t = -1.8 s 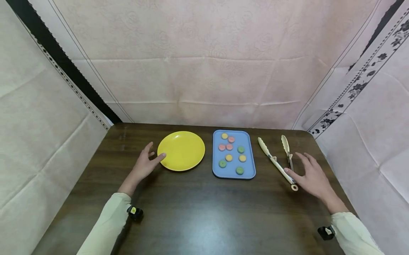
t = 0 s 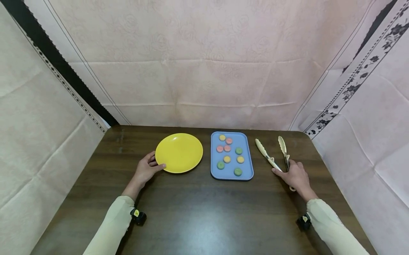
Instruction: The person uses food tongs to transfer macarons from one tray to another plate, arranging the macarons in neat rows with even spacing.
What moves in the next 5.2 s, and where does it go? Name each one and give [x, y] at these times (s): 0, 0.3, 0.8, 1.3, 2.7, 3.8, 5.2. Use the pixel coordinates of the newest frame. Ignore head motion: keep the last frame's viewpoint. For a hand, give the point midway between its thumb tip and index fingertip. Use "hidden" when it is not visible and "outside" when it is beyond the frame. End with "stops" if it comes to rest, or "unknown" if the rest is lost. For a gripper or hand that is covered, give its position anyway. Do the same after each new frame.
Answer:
cream-tipped food tongs: [279, 160] [281, 159] [282, 156] [288, 153] [266, 170] [262, 171] [261, 171]
right hand: [280, 166] [282, 165] [285, 161] [295, 159] [275, 175] [271, 176] [271, 176]

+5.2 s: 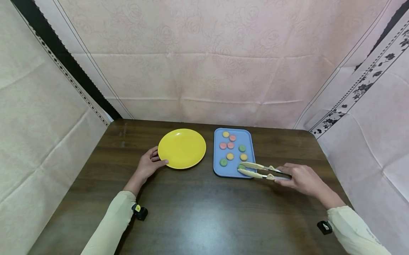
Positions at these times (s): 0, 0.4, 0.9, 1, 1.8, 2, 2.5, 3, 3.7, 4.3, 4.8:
cream-tipped food tongs: [268, 173] [268, 172] [268, 172] [268, 172] [263, 161] [258, 154] [244, 145] [229, 138] [208, 134] [197, 137] [194, 140]
green macaron: [242, 168] [242, 168] [240, 168] [240, 167] [236, 152] [231, 146] [218, 137] [204, 132] [185, 131] [177, 135] [174, 139]
right hand: [275, 175] [276, 175] [275, 175] [275, 175] [270, 165] [266, 160] [252, 149] [238, 140] [216, 137] [204, 139] [200, 141]

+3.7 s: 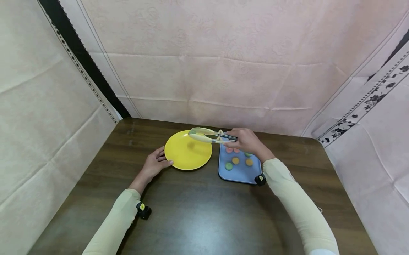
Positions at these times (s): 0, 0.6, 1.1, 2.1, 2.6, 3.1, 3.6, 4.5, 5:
cream-tipped food tongs: [215, 137] [204, 139] [201, 141] [206, 139] [228, 138] [251, 149] [256, 162] [255, 174] [254, 174]
green macaron: [192, 132] [184, 136] [181, 139] stops
right hand: [223, 140] [211, 141] [207, 143] [212, 142] [235, 142] [258, 154] [263, 167] [262, 178] [261, 179]

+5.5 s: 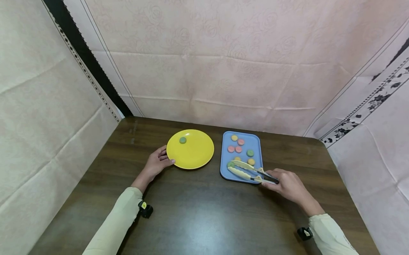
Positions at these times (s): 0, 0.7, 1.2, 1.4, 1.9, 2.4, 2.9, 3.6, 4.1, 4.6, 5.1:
cream-tipped food tongs: [255, 174] [256, 172] [256, 166] [254, 160] [245, 149] [236, 142] [222, 139] [213, 141] [209, 142] [214, 140] [242, 140]
green macaron: [231, 165] [231, 164] [230, 156] [228, 151] [221, 142] [213, 135] [200, 134] [194, 136] [191, 139] stops
right hand: [262, 178] [263, 178] [263, 171] [261, 166] [254, 154] [245, 146] [229, 143] [219, 143] [216, 145] [221, 143] [249, 145]

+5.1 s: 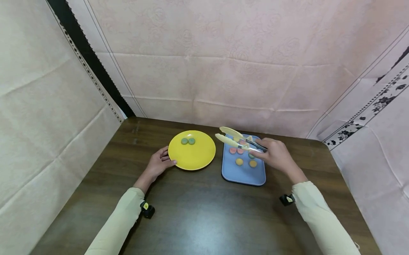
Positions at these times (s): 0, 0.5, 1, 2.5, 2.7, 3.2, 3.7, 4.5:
cream-tipped food tongs: [243, 142] [267, 156] [276, 164] [277, 171] [277, 172] [276, 172] [276, 168] [257, 152]
yellow macaron: [253, 164] [253, 164] [253, 164] [253, 164] [253, 163] [253, 163] [251, 158] [232, 142]
right hand: [250, 147] [274, 161] [283, 170] [285, 178] [285, 178] [284, 177] [283, 174] [265, 157]

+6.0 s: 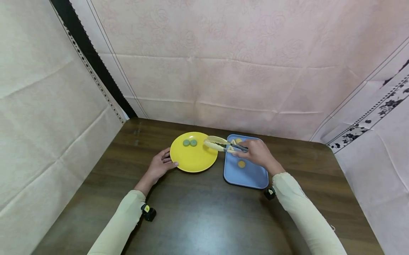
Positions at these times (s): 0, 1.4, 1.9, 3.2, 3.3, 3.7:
cream-tipped food tongs: [228, 147] [242, 145] [265, 160] [265, 175] stops
right hand: [234, 150] [249, 150] [272, 166] [273, 179] stops

